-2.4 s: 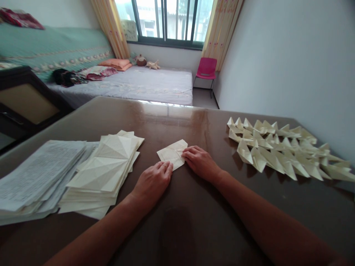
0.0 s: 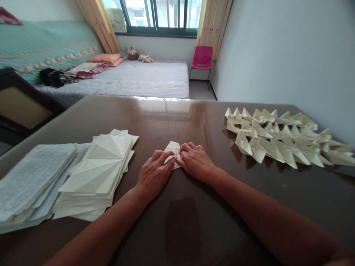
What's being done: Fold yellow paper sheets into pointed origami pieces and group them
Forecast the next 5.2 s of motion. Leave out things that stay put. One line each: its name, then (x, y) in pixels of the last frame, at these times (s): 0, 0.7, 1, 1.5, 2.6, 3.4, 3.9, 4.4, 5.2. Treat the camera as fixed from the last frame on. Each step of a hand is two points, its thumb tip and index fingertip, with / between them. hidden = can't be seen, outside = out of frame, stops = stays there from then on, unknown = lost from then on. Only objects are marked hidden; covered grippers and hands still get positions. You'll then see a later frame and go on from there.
folded pale yellow paper: (173, 154) (174, 155) (174, 154) (172, 155) (177, 160) (176, 160) (175, 160) (174, 158) (176, 160)
left hand: (173, 166)/(177, 158) (174, 170)/(178, 161) (173, 171)/(179, 161) (170, 170)/(175, 163) (172, 171)/(177, 161) (175, 168)/(175, 152) (174, 168)/(175, 152) (172, 168)/(173, 147) (169, 170)/(176, 153)
right hand: (177, 160)/(181, 159) (198, 164)/(184, 169) (190, 153)/(182, 150) (181, 156)/(180, 150) (181, 158)/(181, 157) (180, 167)/(173, 156) (182, 168)/(180, 162) (180, 173)/(176, 172) (185, 174)/(179, 169)

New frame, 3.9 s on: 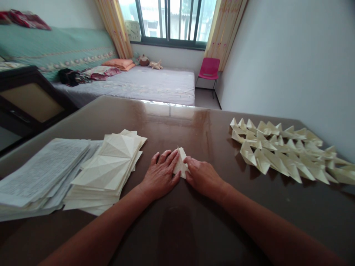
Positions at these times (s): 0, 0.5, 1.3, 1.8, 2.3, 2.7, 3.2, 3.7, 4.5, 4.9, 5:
folded pale yellow paper: (181, 163) (180, 161) (181, 164) (184, 165) (179, 178) (179, 183) (179, 183) (179, 163) (181, 160) stops
left hand: (180, 172)/(181, 156) (178, 171)/(180, 151) (174, 173)/(182, 157) (178, 170)/(182, 164) (172, 164)/(174, 153) (172, 180)/(171, 166) (170, 178)/(172, 175) (171, 171)/(172, 172) (171, 164)/(172, 163) (174, 171)/(183, 165) (176, 174)/(184, 167)
right hand: (187, 172)/(185, 166) (185, 177)/(181, 175) (191, 178)/(184, 173) (189, 159)/(185, 153) (182, 178)/(174, 157) (182, 188)/(174, 162) (186, 183)/(184, 173) (190, 168)/(187, 167) (192, 159)/(193, 158) stops

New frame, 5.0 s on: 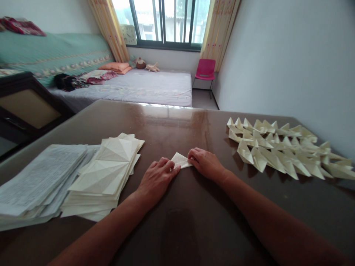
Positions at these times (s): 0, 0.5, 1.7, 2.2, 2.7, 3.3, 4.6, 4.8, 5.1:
folded pale yellow paper: (180, 161) (179, 162) (175, 162) (175, 161) (175, 162) (178, 170) (181, 165) (181, 166) (181, 168)
left hand: (174, 176)/(182, 168) (169, 176)/(173, 171) (178, 174)/(179, 173) (179, 172)/(179, 172) (178, 177)/(181, 174) (174, 172)/(171, 165) (177, 177)/(184, 170) (178, 179)/(184, 170) (180, 180)/(186, 172)
right hand: (190, 160)/(189, 160) (196, 169)/(194, 170) (189, 175)/(192, 163) (189, 173)/(192, 165) (183, 168)/(182, 161) (185, 172)/(183, 173) (190, 159)/(193, 167) (187, 162)/(193, 172) (189, 166)/(188, 167)

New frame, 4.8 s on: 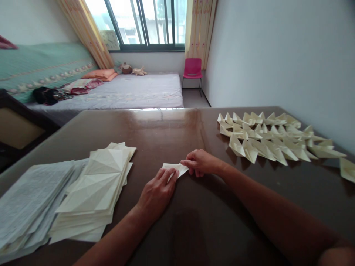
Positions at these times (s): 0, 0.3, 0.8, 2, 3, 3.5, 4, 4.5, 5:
left hand: (174, 182)/(179, 172) (176, 183)/(181, 175) (176, 180)/(180, 171) (173, 177)/(178, 164) (175, 184)/(179, 181) (177, 183)/(177, 182) (178, 180)/(184, 168) stops
right hand: (181, 164)/(189, 173) (184, 168)/(183, 169) (192, 176)/(186, 174) (182, 171)/(182, 172) (184, 169)/(190, 178) (188, 155)/(187, 156) (185, 161)/(185, 161) (186, 162)/(181, 162) (190, 158)/(182, 160)

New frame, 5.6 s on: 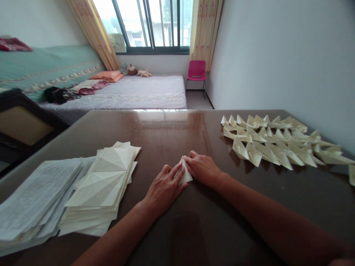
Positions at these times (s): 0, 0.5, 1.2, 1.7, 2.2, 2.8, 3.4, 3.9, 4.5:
folded pale yellow paper: (185, 171) (187, 175) (185, 181) (181, 179) (183, 182) (181, 183) (183, 186) (185, 180) (186, 181)
left hand: (186, 185)/(187, 169) (188, 188)/(191, 176) (178, 175)/(179, 171) (174, 166)/(173, 169) (176, 169)/(175, 173) (175, 168)/(172, 173) (177, 171)/(175, 175) (183, 178)/(177, 186) (181, 177)/(184, 184)
right hand: (186, 164)/(185, 162) (183, 163)/(181, 161) (184, 172)/(187, 170) (179, 166)/(181, 165) (177, 166)/(173, 165) (176, 167)/(175, 166) (176, 167)/(177, 169) (180, 159)/(184, 165) (180, 159)/(183, 165)

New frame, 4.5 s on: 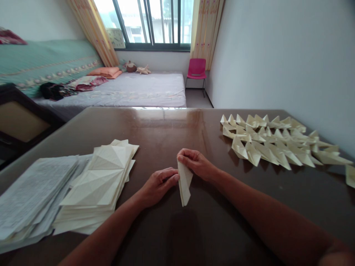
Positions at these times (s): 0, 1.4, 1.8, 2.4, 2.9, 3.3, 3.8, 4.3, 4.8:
folded pale yellow paper: (184, 180) (176, 169) (175, 170) (177, 173) (177, 169) stops
left hand: (180, 176)/(182, 183) (166, 171)/(169, 170) (166, 176)/(170, 175) (174, 179)/(179, 174) (173, 179)/(177, 173) (171, 174)/(174, 171) (169, 166)/(170, 161) (168, 172)/(176, 166) (164, 177)/(173, 168)
right hand: (179, 158)/(182, 164) (186, 167)/(179, 168) (185, 172)/(181, 170) (181, 168)/(173, 164) (183, 173)/(182, 167) (182, 171)/(181, 171) (177, 161)/(182, 163) (178, 163)/(180, 161) (188, 175)/(185, 173)

